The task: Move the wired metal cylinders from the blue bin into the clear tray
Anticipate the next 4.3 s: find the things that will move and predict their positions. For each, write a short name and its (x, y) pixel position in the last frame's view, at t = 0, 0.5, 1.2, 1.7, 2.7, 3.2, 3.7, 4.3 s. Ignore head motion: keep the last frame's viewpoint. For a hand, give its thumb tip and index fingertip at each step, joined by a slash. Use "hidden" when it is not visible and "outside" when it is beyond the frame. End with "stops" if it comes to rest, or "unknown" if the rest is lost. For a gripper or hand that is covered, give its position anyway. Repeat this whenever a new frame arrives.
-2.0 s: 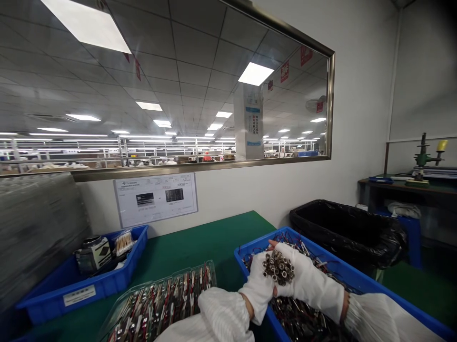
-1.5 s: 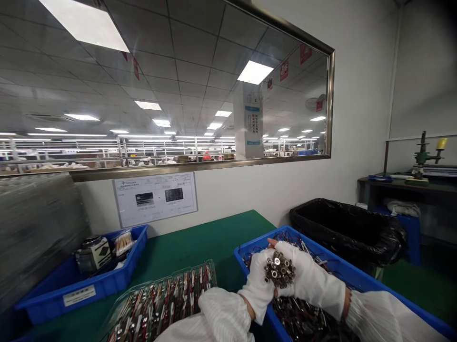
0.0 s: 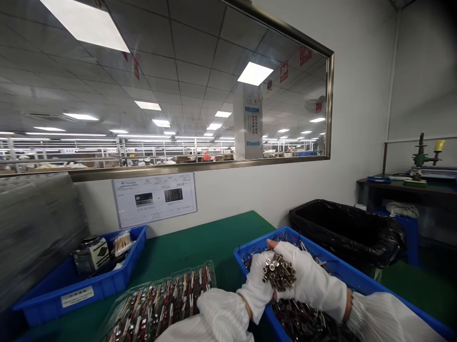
bundle of wired metal cylinders: (279, 273) (276, 267) (273, 264) (272, 263) (274, 266) (278, 270) (278, 272) (279, 274)
right hand: (279, 301)/(270, 241) (275, 288)/(270, 243) (270, 284)/(269, 241) stops

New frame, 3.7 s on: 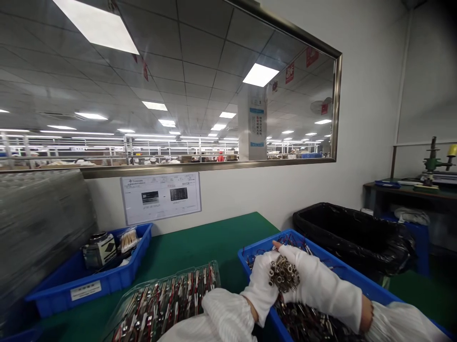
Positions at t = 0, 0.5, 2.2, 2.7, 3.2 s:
left hand: (287, 260)/(295, 268) (288, 260)/(295, 268) (280, 256)/(288, 264) (290, 277)/(283, 258) (290, 262)/(288, 250)
right hand: (283, 304)/(274, 244) (284, 298)/(277, 242) (283, 303)/(271, 250) (279, 299)/(274, 243) (277, 290)/(273, 247)

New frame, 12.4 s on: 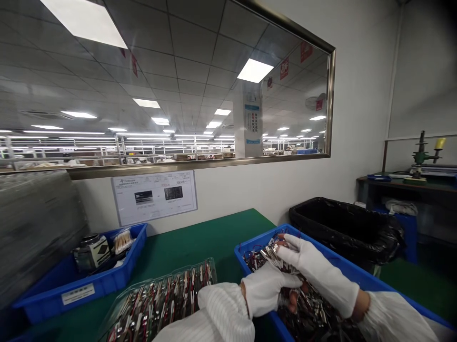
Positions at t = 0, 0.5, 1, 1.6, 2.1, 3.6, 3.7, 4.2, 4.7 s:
bundle of wired metal cylinders: (278, 258) (282, 260) (287, 267) (289, 270) (289, 276) (295, 266) (281, 253) (269, 247) (266, 244)
left hand: (303, 284)/(306, 281) (306, 292)/(310, 287) (311, 300)/(314, 299) (314, 301)/(317, 300) (312, 306)/(313, 305) unknown
right hand: (278, 247)/(276, 238) (281, 251)/(278, 243) (281, 252)/(279, 249) (289, 248)/(281, 242) (279, 258)/(271, 253) (299, 239)/(286, 240) (300, 234)/(286, 237) (284, 248)/(276, 234) (284, 255)/(284, 250)

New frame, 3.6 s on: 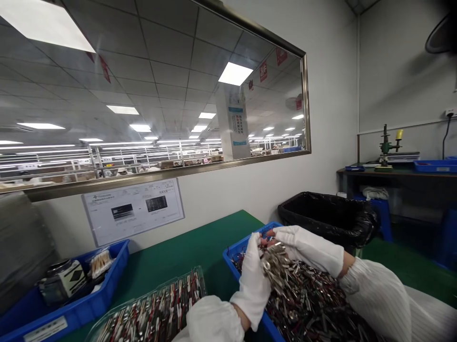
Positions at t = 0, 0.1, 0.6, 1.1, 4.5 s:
bundle of wired metal cylinders: (276, 263) (264, 252) (254, 248) (250, 246) outside
right hand: (278, 237)/(268, 240) (279, 232)/(268, 237) (266, 248)/(261, 234) (266, 255)/(267, 249) outside/(154, 337)

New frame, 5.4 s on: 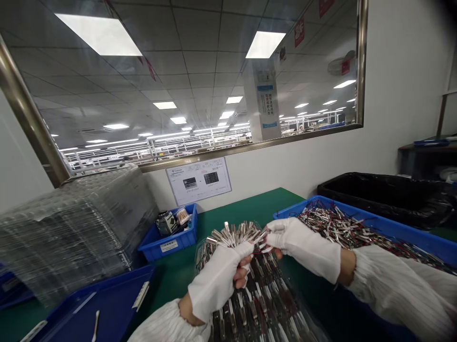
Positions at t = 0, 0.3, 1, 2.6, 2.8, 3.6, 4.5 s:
bundle of wired metal cylinders: (236, 238) (210, 224) (216, 225) (226, 266) (224, 274) (230, 240) (236, 252)
single wired metal cylinder: (263, 238) (285, 221) hidden hidden hidden hidden hidden
left hand: (253, 239)/(244, 254) (226, 222)/(225, 233) (229, 224)/(235, 233) unknown
right hand: (266, 238)/(267, 237) (289, 225)/(284, 220) (283, 283)/(276, 283) (226, 268)/(220, 270) (224, 268)/(212, 263) (229, 258)/(240, 209) (234, 268)/(226, 240)

